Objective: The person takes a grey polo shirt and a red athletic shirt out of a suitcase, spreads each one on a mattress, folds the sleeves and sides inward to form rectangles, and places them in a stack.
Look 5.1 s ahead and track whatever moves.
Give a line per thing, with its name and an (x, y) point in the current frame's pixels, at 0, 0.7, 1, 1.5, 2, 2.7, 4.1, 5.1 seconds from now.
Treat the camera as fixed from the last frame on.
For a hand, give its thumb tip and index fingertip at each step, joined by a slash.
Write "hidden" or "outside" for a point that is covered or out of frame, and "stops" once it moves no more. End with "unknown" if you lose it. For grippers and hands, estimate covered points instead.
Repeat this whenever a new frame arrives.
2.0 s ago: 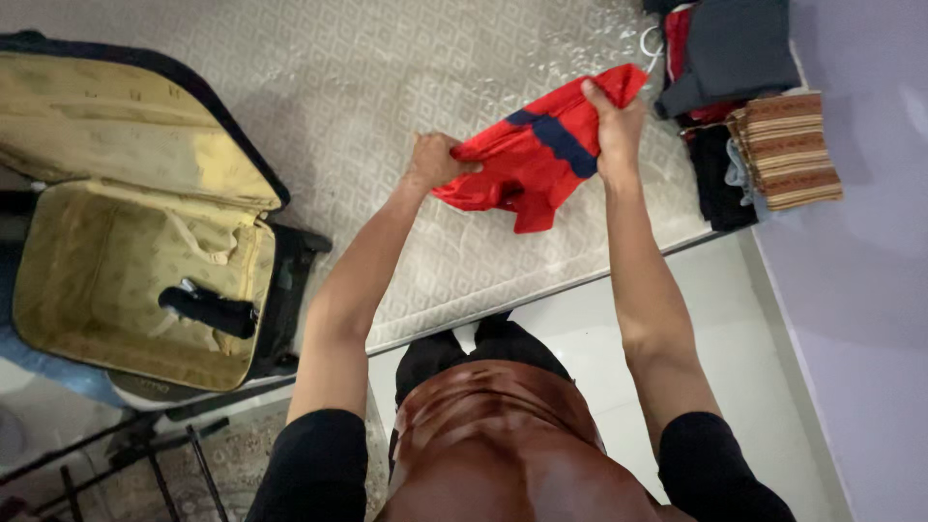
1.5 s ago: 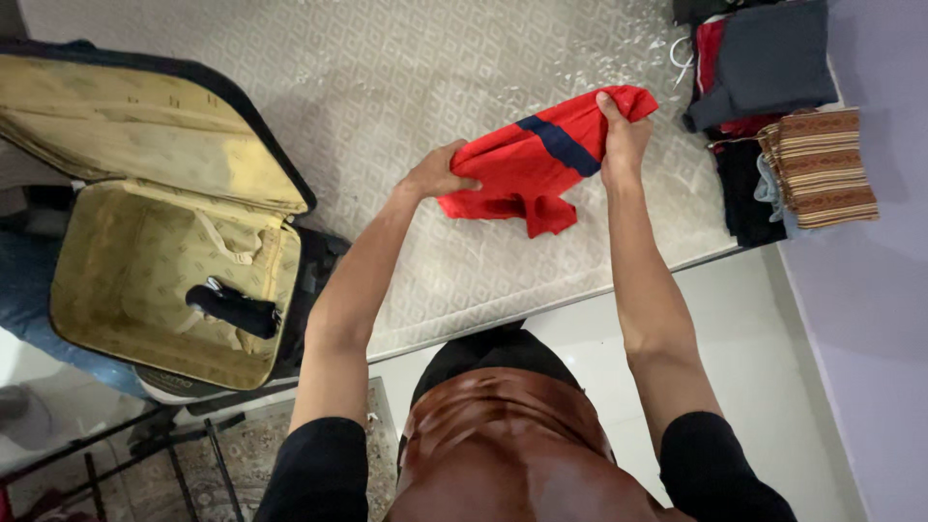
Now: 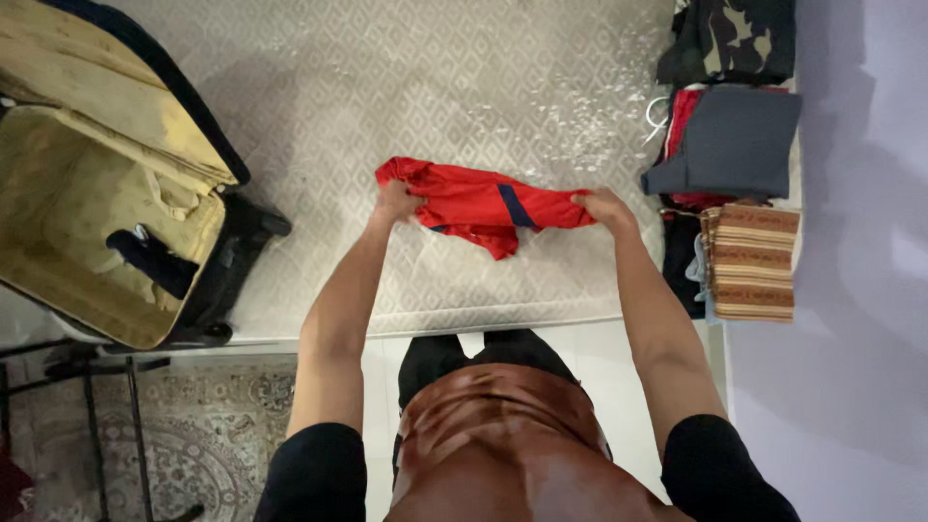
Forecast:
red Nike athletic garment with navy stripe: (486, 203) (488, 107) outside (465, 96) (438, 177) (425, 136) (411, 127) (471, 233)
left hand: (425, 201)/(418, 202) (409, 50)/(416, 58) outside (425, 164)/(416, 157) (397, 238)/(381, 244) (353, 152)/(360, 154) (357, 170)/(352, 174) (401, 230)/(378, 210)
right hand: (571, 196)/(579, 200) (648, 45)/(617, 46) outside (586, 136)/(577, 139) (527, 243)/(543, 248) (468, 73)/(470, 74) (486, 124)/(493, 122) (529, 201)/(553, 193)

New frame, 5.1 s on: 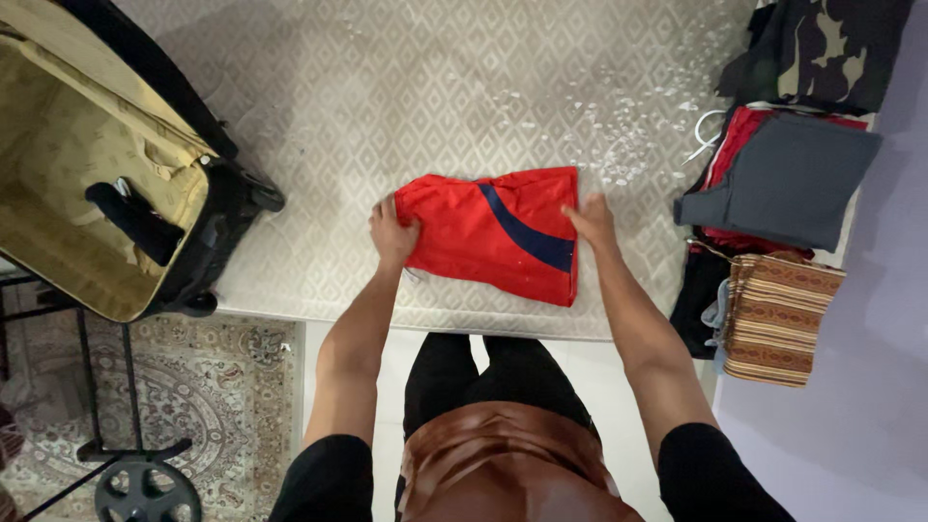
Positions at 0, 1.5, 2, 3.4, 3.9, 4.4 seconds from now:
red Nike athletic garment with navy stripe: (490, 232) (500, 166) (503, 161) (502, 148) (501, 154) (498, 146)
left hand: (415, 219)/(393, 194) (421, 180)/(405, 173) (420, 166)/(407, 142) (463, 201)/(466, 174) (458, 215)/(470, 184) (489, 213)/(477, 193)
right hand: (559, 206)/(588, 198) (564, 180)/(579, 184) (578, 168)/(600, 153) (530, 211)/(530, 196) (553, 225)/(547, 208) (561, 176)/(566, 163)

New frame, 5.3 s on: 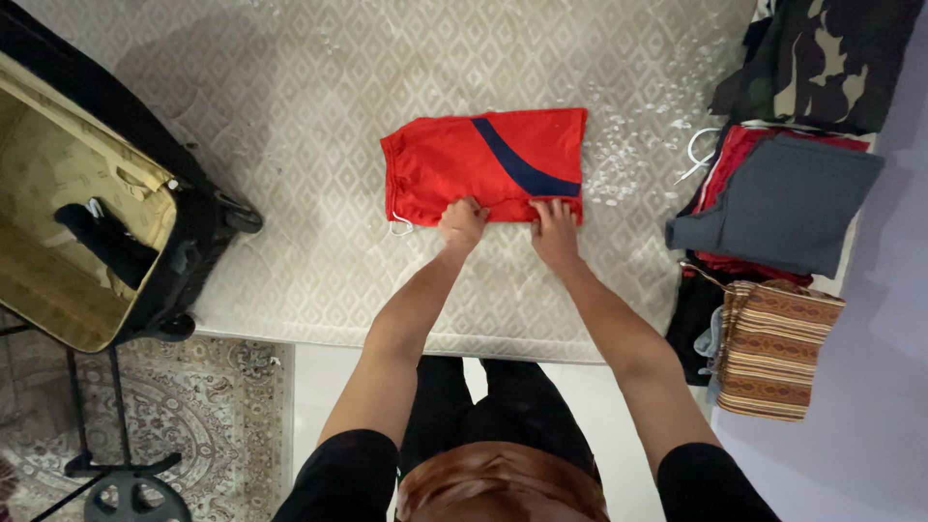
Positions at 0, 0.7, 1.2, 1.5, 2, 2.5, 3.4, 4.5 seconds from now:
red Nike athletic garment with navy stripe: (487, 167) (492, 169) (485, 167) (456, 160) (430, 157) stops
left hand: (487, 211)/(477, 211) (505, 241)/(514, 208) (504, 222)/(503, 203) (439, 178)/(451, 173) (393, 168)/(396, 176) (414, 199)/(401, 174) (421, 208)/(414, 183) (412, 183)/(393, 170)
right hand: (532, 221)/(531, 203) (562, 207)/(588, 207) (554, 192)/(568, 187) (489, 180)/(503, 167) (390, 206)/(386, 184) (434, 142)/(465, 144) (446, 134)/(488, 131) (440, 113)/(445, 99)

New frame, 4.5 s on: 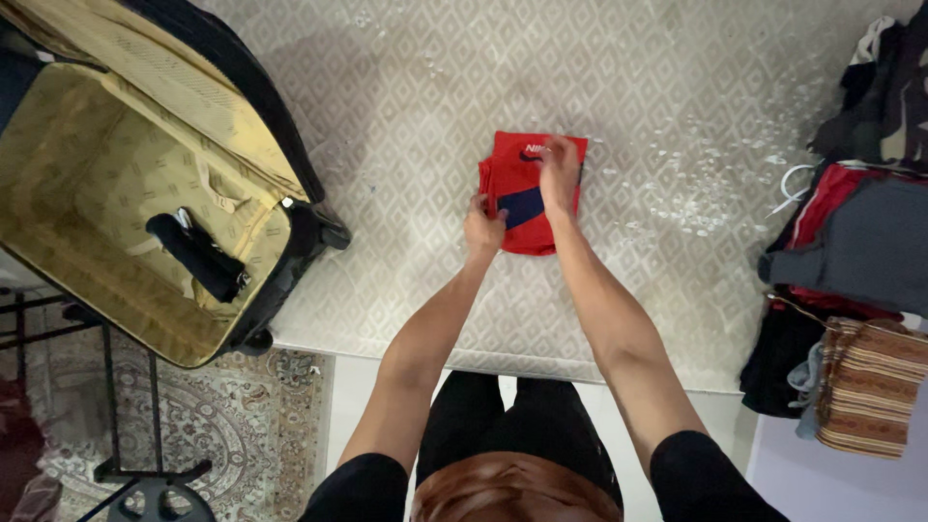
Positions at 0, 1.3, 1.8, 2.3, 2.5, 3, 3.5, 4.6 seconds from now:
red Nike athletic garment with navy stripe: (532, 191) (545, 236) (558, 264) (598, 295) (624, 306) (666, 316) (741, 315) outside
left hand: (504, 211)/(485, 197) (516, 267)/(493, 243) (525, 295)/(495, 269) (561, 308)/(567, 292) (587, 314)/(591, 299) (643, 326)/(646, 293) (705, 329)/(706, 265) outside
right hand: (547, 147)/(552, 134) (568, 264)/(584, 251) (580, 296)/(605, 273) (624, 327)/(615, 308) (655, 338)/(641, 310) (689, 322)/(682, 299) (760, 343)/(786, 296) outside

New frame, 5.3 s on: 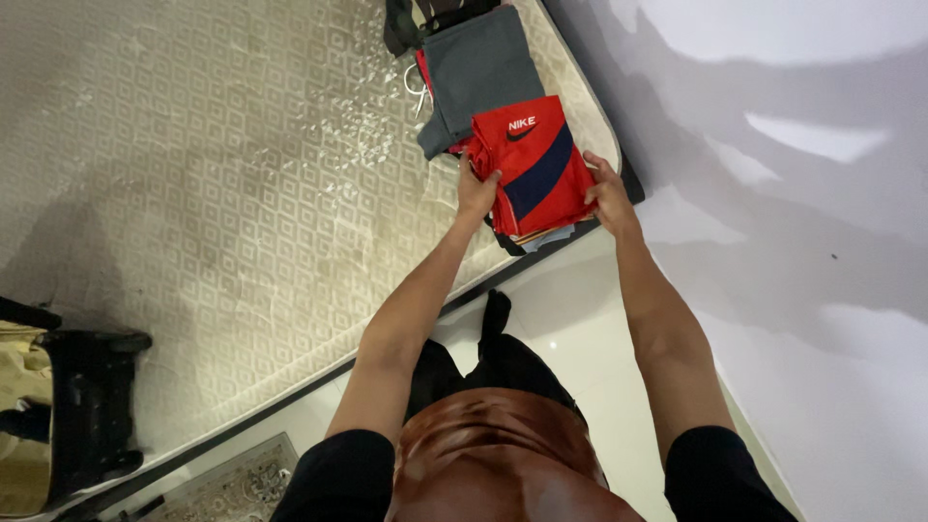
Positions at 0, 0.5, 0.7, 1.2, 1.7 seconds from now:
left hand: (499, 168)/(463, 143) (522, 180)/(510, 146) (533, 193)/(504, 146) (499, 173)/(476, 136) (377, 193)/(347, 172)
right hand: (590, 196)/(584, 153) (554, 166)/(563, 129) (542, 176)/(556, 145) (519, 141)/(524, 113) (411, 156)/(405, 129)

